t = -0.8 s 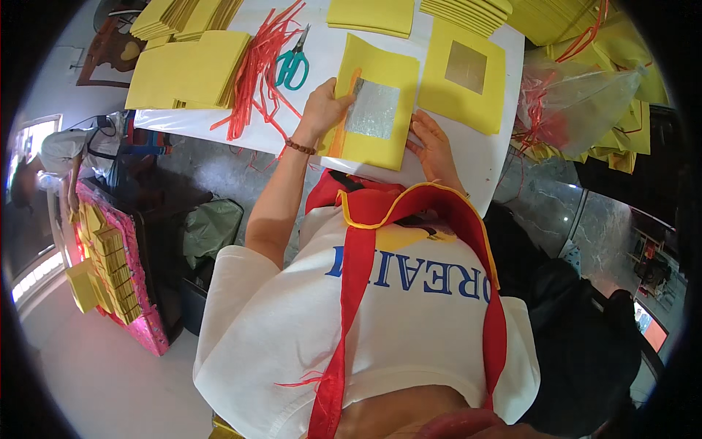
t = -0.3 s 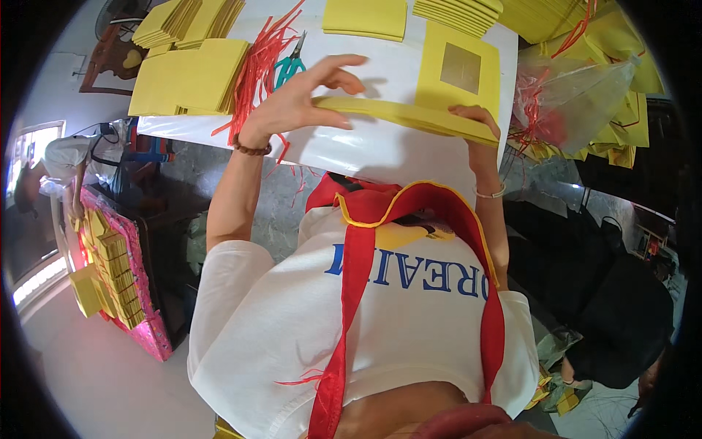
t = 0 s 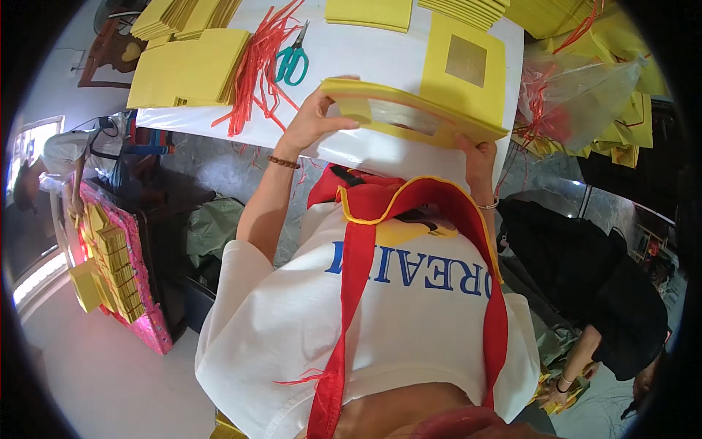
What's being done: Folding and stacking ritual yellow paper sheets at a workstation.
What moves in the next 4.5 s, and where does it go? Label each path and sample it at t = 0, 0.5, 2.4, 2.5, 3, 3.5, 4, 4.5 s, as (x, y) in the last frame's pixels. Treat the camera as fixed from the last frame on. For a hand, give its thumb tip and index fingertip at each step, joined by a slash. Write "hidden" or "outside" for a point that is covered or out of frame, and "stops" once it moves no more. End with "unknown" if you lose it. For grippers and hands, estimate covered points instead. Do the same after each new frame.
yellow paper sheaf with silver foil square: (408, 110) (415, 99) (384, 107) (384, 106) (382, 105) stops
left hand: (356, 127)/(353, 79) (372, 120)/(375, 100) (348, 129)/(351, 123) (348, 126)/(348, 121) (350, 118)/(342, 111) (345, 107)/(337, 106) (356, 100)/(340, 77) (398, 131)/(396, 97)
right hand: (461, 136)/(465, 123) (447, 142)/(447, 128) (410, 141)/(414, 124) (410, 138)/(415, 122) (409, 126)/(423, 101) (405, 125)/(410, 106) (404, 121)/(410, 104) (411, 119)/(423, 98)

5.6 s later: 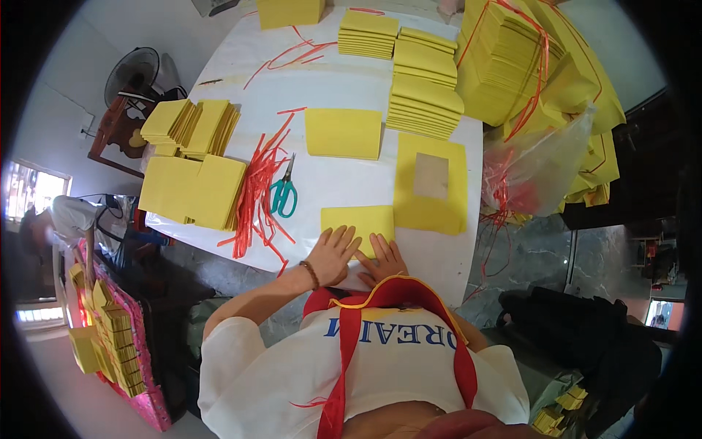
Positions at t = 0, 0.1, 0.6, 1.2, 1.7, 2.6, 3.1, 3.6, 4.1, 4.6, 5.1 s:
yellow paper sheaf with silver foil square: (358, 228) (358, 230) (357, 192) (349, 133) hidden hidden hidden hidden hidden hidden hidden
small stack of folded yellow papers: (343, 133) (343, 133) (343, 133) (343, 133) (348, 133) (357, 148) (352, 143) (344, 138) (356, 70) (365, 71) (370, 66)
left hand: (350, 263)/(360, 239) (353, 259)/(363, 239) (322, 205)/(339, 186) (342, 146)/(353, 128) (336, 147)/(319, 124) (338, 156)/(337, 141) (335, 149)/(330, 138) (324, 145)/(310, 125) (339, 73)/(333, 62) (350, 72)/(337, 62) (357, 57)/(355, 48)
right hand: (361, 273)/(358, 251) (367, 268)/(365, 249) (412, 215)/(405, 207) (364, 167)/(366, 151) (365, 155)/(373, 146) (373, 162)/(383, 142) (376, 151)/(381, 142) (363, 155)/(367, 145) (433, 197)/(435, 192) (428, 205)/(430, 199) (443, 234)/(445, 228)

